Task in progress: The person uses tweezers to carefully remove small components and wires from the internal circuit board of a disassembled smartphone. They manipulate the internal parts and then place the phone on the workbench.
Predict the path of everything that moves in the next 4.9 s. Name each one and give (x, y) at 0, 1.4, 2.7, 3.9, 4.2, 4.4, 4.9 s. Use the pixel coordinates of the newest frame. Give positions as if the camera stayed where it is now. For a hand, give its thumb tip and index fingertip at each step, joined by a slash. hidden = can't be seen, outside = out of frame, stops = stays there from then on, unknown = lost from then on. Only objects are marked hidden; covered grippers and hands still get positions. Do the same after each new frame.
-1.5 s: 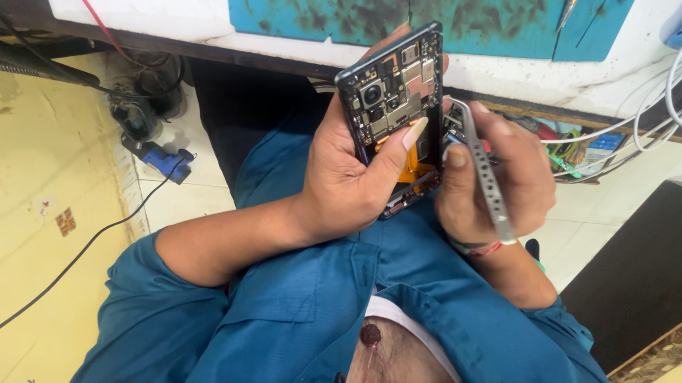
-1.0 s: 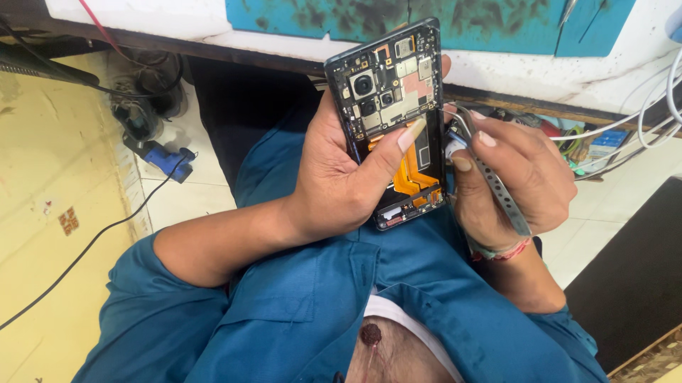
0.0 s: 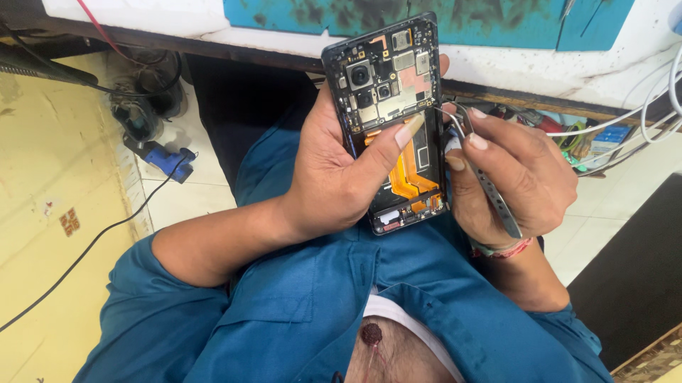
disassembled smartphone: (390, 126) (390, 130) (447, 147) (425, 130) (424, 112) (423, 103) (426, 91)
curved metal tweezers: (485, 176) (494, 155) (563, 183) (590, 128) (579, 74) (601, 54) (607, 33)
left hand: (404, 130)/(407, 67) (401, 124)/(411, 79) (414, 157)/(459, 116) (446, 119)/(465, 61) (444, 98)/(464, 43) (443, 88)/(461, 29) (438, 80)/(457, 21)
right hand: (446, 144)/(470, 138) (464, 141)/(480, 147) (541, 185)/(576, 148) (573, 109)/(591, 75) (549, 65)/(599, 45) (570, 49)/(606, 20) (571, 37)/(599, 11)

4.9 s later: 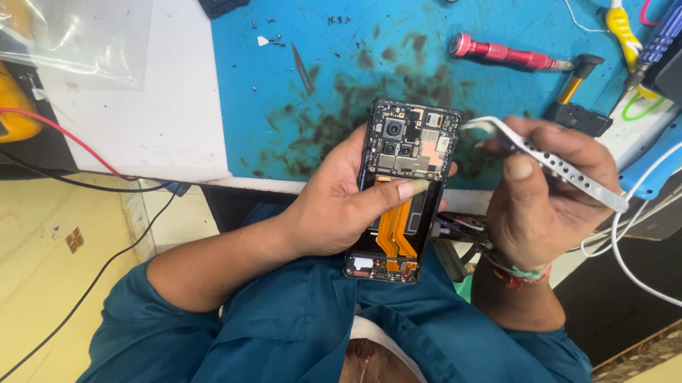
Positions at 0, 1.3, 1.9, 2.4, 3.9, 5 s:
disassembled smartphone: (401, 191) (397, 185) (401, 178) (404, 176) (405, 175) (405, 170)
curved metal tweezers: (549, 161) (519, 207) (488, 219) (502, 220) (505, 210) (514, 203)
left hand: (410, 185)/(427, 136) (408, 171)/(422, 132) (411, 171)/(417, 132) (412, 169)/(418, 129) (416, 166)/(420, 129) (414, 164)/(418, 125)
right hand: (520, 160)/(544, 140) (481, 189)/(520, 184) (449, 184)/(475, 193) (461, 184)/(492, 193) (467, 179)/(494, 186) (483, 181)/(519, 179)

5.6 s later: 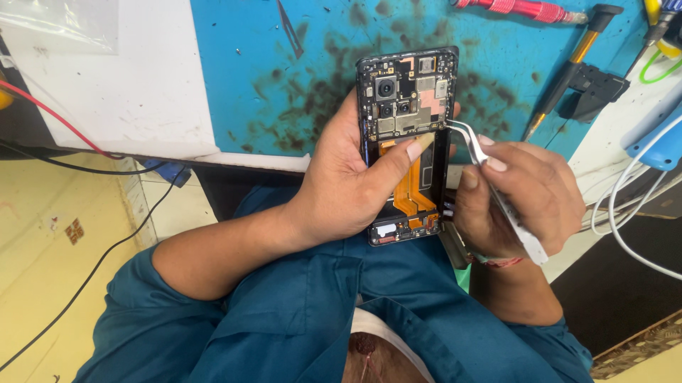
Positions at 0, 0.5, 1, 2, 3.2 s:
disassembled smartphone: (406, 148) (407, 147) (408, 147) (406, 144) (417, 127)
curved metal tweezers: (499, 191) (491, 192) (502, 193) (642, 64) hidden
left hand: (419, 144)/(419, 103) (419, 140)/(421, 103) (418, 141)/(421, 101) (417, 142)/(421, 95) (312, 202)/(328, 184)
right hand: (467, 159)/(495, 163) (463, 167)/(487, 169) (472, 176)/(507, 168) (624, 80)/(659, 54) (412, 258)/(422, 262)

